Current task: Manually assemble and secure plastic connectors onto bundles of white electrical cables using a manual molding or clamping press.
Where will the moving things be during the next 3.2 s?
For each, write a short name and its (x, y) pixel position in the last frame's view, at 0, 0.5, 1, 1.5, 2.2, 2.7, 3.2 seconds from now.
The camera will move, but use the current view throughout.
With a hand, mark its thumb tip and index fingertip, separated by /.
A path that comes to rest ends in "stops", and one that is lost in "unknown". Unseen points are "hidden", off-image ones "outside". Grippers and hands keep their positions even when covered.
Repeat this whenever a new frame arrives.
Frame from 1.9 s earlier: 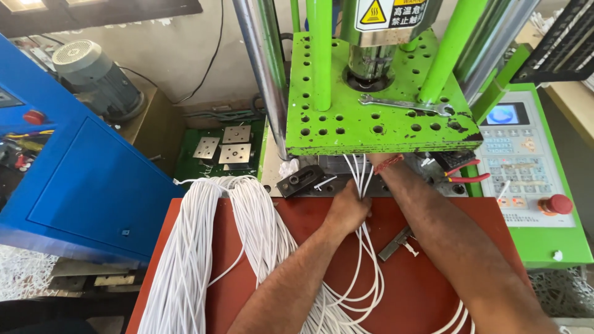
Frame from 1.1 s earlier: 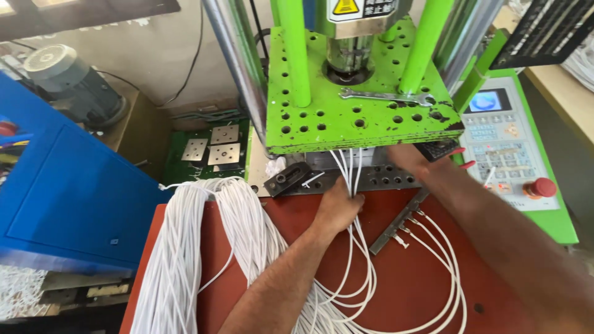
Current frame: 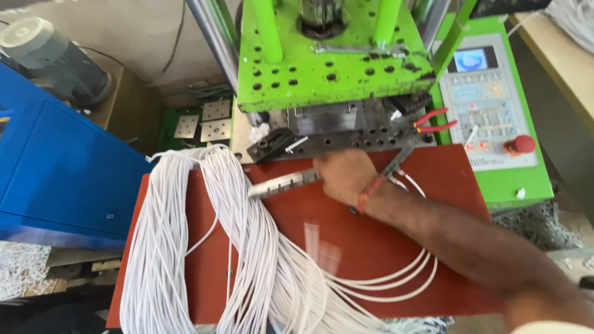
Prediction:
slotted metal fixture bar: (389, 171) (374, 186) (367, 181) (336, 147) hidden hidden hidden
slotted metal fixture bar: (290, 181) (309, 159) stops
bunch of three white cables: (424, 256) (417, 223) (414, 226) (384, 201) (341, 162) (337, 159) (344, 161)
right hand: (331, 174)/(327, 167) (388, 176)/(383, 161) (384, 178)/(381, 170) (357, 145)/(359, 135) (343, 94)/(344, 84) (347, 87)/(346, 77) (372, 79)/(361, 74)

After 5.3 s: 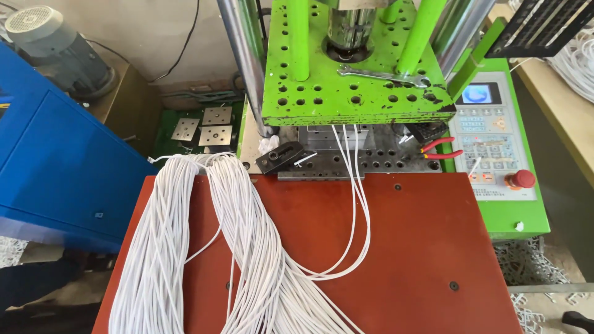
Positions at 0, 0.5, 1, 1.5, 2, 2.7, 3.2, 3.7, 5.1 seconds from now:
slotted metal fixture bar: (321, 176) (321, 176) (321, 176) (321, 176) (321, 176) (321, 176) (321, 176) (371, 179) (420, 198)
bunch of four white cables: hidden hidden hidden (365, 326) (385, 313) (428, 251) (453, 230) (447, 233) (446, 259)

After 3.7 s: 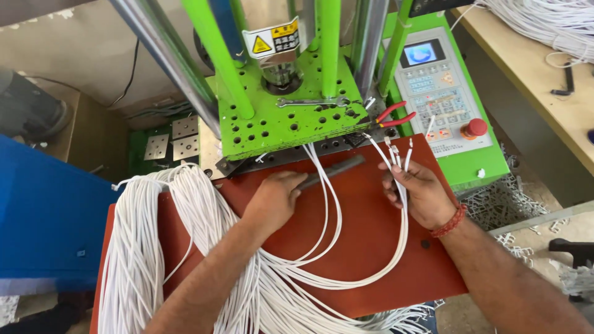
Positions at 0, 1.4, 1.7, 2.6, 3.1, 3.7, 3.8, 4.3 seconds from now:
slotted metal fixture bar: (327, 173) (375, 181) (375, 170) (372, 165) (366, 162) (364, 157) stops
bunch of four white cables: (404, 209) (408, 232) (411, 243) (409, 247) (404, 234) (404, 226) stops
left hand: (290, 196)/(299, 178) (346, 197)/(339, 190) (358, 191)/(351, 179) (350, 175)/(351, 187) (356, 185)/(346, 176) (345, 176)/(334, 173) stops
right hand: (396, 169)/(383, 169) (392, 174)/(383, 176) (378, 189)/(379, 185) (369, 189)/(371, 182) (381, 184)/(373, 176) (374, 182)/(375, 174) (372, 185)/(371, 179) (378, 170)/(371, 168)

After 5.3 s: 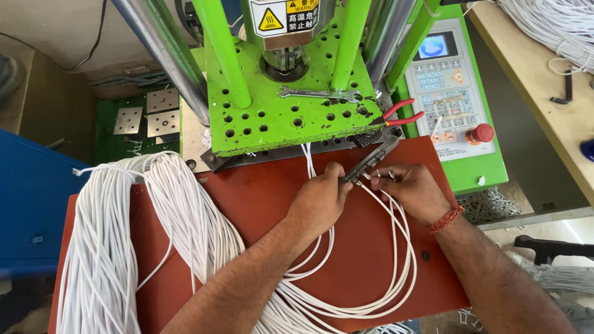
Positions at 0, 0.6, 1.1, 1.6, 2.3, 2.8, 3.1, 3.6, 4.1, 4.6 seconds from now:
slotted metal fixture bar: (369, 161) (371, 162) (370, 162) (370, 162) (368, 164) (370, 163) (371, 163) (376, 162) (377, 165) (368, 188)
bunch of three white cables: (311, 170) (311, 170) (311, 170) (311, 170) (311, 170) (311, 170) (311, 170) (311, 170) (311, 170) (329, 201)
bunch of four white cables: (404, 236) (408, 233) (408, 233) (408, 235) (407, 235) (406, 233) (408, 230) (410, 231) (416, 235) (400, 249)
left hand: (349, 185)/(339, 177) (349, 191)/(338, 179) (349, 192)/(338, 179) (349, 190)/(337, 179) (349, 190)/(338, 179) (348, 192)/(337, 179) (351, 192)/(338, 181) (359, 203)/(347, 194) (367, 214)/(353, 200) (322, 158)/(301, 130)
right hand: (375, 183)/(373, 178) (384, 180)/(387, 163) (381, 175)/(382, 169) (377, 171)/(383, 168) (411, 187)/(410, 153) (392, 171)/(395, 159) (389, 170)/(392, 161) (389, 166)/(396, 159) (389, 170)/(395, 160) (408, 163)/(410, 156)

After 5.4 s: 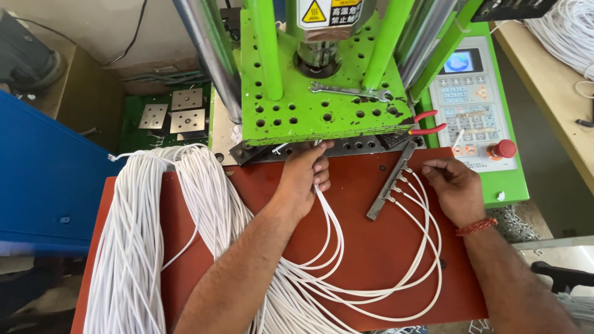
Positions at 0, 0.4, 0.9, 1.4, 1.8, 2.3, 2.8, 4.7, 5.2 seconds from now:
slotted metal fixture bar: (391, 181) (391, 181) (391, 181) (391, 181) (391, 181) (391, 181) (391, 181) (378, 195) (348, 166)
bunch of four white cables: (430, 232) (430, 232) (430, 232) (430, 232) (430, 232) (430, 232) (430, 232) (419, 242) (398, 230)
left hand: (321, 145)/(329, 147) (325, 155)/(327, 153) (320, 172)/(313, 149) (322, 171)/(311, 149) (321, 172)/(313, 148) (323, 171)/(318, 153) (334, 173)/(310, 148) outside (412, 233)/(405, 214)
right hand: (426, 170)/(427, 166) (385, 174)/(387, 160) (312, 102)/(315, 87) (456, 184)/(447, 161) (337, 103)/(330, 92) (308, 90)/(302, 88) (437, 171)/(453, 167) (386, 201)/(377, 186) (360, 171)/(360, 157)

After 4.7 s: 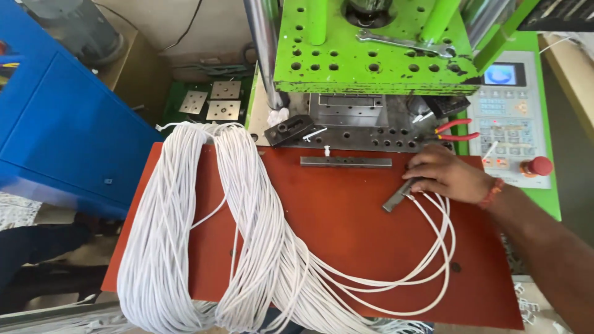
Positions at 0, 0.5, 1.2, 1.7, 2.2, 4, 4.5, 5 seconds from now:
slotted metal fixture bar: (406, 188) (389, 159) hidden hidden hidden hidden hidden hidden
bunch of four white cables: (444, 237) (430, 226) (368, 169) (368, 168) (373, 169) stops
left hand: (224, 327)/(240, 307) (438, 224)/(431, 209) (364, 114)/(371, 123) (342, 111)/(351, 116) (356, 125)/(356, 104) unknown
right hand: (414, 193)/(406, 178) (393, 156)/(394, 144) (365, 97)/(367, 89) (374, 95)/(372, 87) (373, 104)/(373, 99) unknown

